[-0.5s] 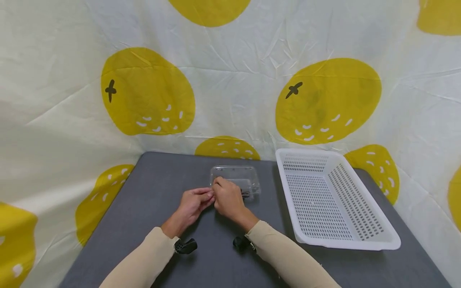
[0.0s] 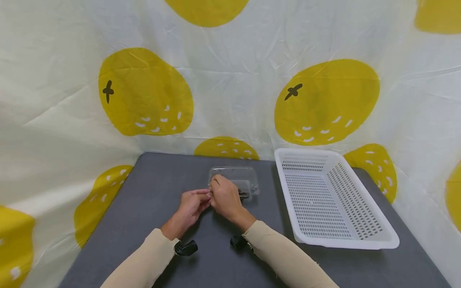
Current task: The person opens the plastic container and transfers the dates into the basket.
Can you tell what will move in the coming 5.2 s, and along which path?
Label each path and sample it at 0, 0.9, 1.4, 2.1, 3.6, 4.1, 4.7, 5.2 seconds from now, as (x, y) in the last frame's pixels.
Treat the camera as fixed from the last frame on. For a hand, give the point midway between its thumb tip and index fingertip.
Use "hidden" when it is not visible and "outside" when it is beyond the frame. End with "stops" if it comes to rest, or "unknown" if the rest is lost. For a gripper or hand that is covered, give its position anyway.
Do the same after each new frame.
right hand: (217, 189) (218, 173) (246, 166) (255, 189) (259, 189) (260, 185) (249, 185) (234, 191)

